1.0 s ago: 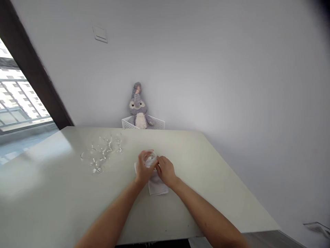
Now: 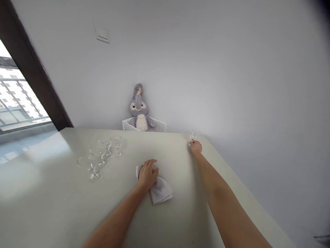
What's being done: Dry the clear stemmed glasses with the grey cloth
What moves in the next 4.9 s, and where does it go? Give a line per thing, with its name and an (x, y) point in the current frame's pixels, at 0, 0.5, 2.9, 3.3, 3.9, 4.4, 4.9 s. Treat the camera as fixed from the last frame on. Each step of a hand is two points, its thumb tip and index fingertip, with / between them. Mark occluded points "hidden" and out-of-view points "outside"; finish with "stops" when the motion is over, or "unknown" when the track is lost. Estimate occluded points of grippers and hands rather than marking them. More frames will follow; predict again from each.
grey cloth: (159, 188) (159, 188) (165, 179) (167, 176) (155, 183) (160, 181) (159, 180)
clear stemmed glass: (193, 140) (184, 138) (199, 139) stops
clear stemmed glass: (119, 146) (119, 146) hidden (128, 144) (150, 161) (154, 165) (159, 169)
right hand: (191, 142)/(191, 144) (183, 141)/(182, 143) (152, 183)/(150, 180) (168, 163)/(168, 166) (159, 171)/(155, 163) (167, 166)/(162, 169) (158, 178)/(160, 178)

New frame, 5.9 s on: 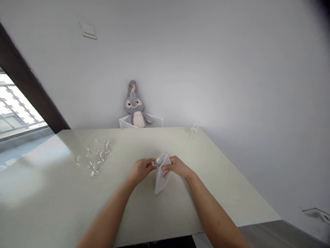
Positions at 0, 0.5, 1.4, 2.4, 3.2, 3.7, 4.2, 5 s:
grey cloth: (162, 172) (159, 169) (167, 151) (161, 158) (156, 167) (168, 157) (161, 161) (160, 167)
clear stemmed glass: (159, 163) (159, 160) (151, 152) (157, 156) (149, 158) (148, 156) (149, 156) (150, 165)
left hand: (156, 167)/(157, 164) (157, 165)/(157, 162) (148, 157)/(149, 165) (158, 165)/(158, 168) (153, 158)/(151, 153) (151, 157)/(146, 151) (152, 158)/(146, 150) (160, 165)/(157, 162)
right hand: (165, 168)/(161, 168) (165, 163)/(160, 164) (168, 159)/(164, 156) (168, 154)/(162, 155) (156, 164)/(154, 161) (166, 156)/(165, 153) (161, 159)/(159, 160) (161, 159)/(159, 157)

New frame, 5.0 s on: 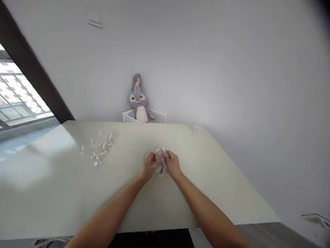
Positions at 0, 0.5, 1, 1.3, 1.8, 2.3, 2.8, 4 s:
grey cloth: (161, 162) (159, 157) (158, 167) (166, 162) (166, 162) (162, 165) (154, 175) (161, 181)
clear stemmed glass: (151, 160) (142, 148) (148, 148) (148, 148) (162, 159) (153, 150) (137, 142) (170, 144)
left hand: (162, 160)/(159, 157) (149, 150)/(151, 150) (153, 154)/(155, 158) (154, 155)/(155, 159) (166, 171)/(166, 175) (160, 157)/(157, 162) (144, 148)/(143, 149) (158, 164)/(158, 150)
right hand: (162, 154)/(160, 152) (159, 163)/(159, 149) (160, 163)/(154, 156) (171, 153)/(166, 149) (163, 155)/(158, 157) (162, 156)/(161, 162) (151, 170)/(151, 173) (169, 148)/(167, 147)

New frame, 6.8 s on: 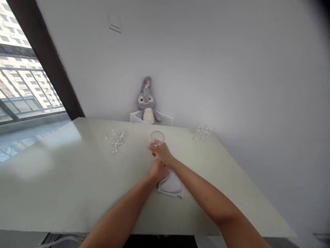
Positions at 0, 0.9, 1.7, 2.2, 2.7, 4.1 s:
grey cloth: (171, 184) (162, 159) (169, 166) (174, 164) (175, 162) (173, 163)
clear stemmed glass: (157, 141) (185, 148) (177, 159) (177, 161) (177, 163) (181, 158)
left hand: (166, 164)/(169, 161) (153, 151)/(153, 154) (170, 160)/(171, 156) (171, 161)/(172, 151) (169, 163)/(174, 159) (181, 174)/(181, 170)
right hand: (149, 147)/(150, 148) (180, 154)/(179, 154) (177, 159)/(176, 159) (179, 161)/(177, 160) (179, 162)/(178, 163) (185, 154)/(185, 159)

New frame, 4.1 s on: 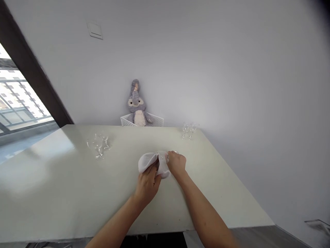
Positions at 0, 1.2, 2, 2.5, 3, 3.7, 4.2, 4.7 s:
grey cloth: (153, 164) (158, 161) (146, 161) (162, 159) (156, 156) (149, 154) (163, 172) (162, 167)
clear stemmed glass: (163, 158) (163, 160) (168, 153) (164, 154) (160, 155) (146, 145) (164, 154) (165, 153)
left hand: (159, 174)/(161, 169) (163, 167)/(166, 165) (146, 168)/(152, 163) (164, 161)/(159, 151) unknown

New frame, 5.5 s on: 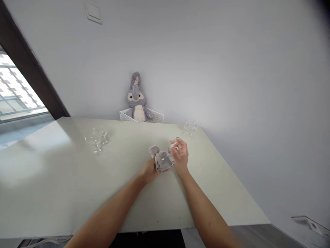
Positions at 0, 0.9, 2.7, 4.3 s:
grey cloth: (162, 158) (160, 159) (157, 156) (156, 162)
clear stemmed glass: (176, 147) (174, 146) (178, 130) (177, 128)
left hand: (160, 155)/(164, 156) (159, 154)/(164, 156) (156, 155)/(155, 152) unknown
right hand: (173, 148)/(177, 141) (176, 144)/(176, 141) (177, 134)/(176, 133) (163, 151)/(158, 150)

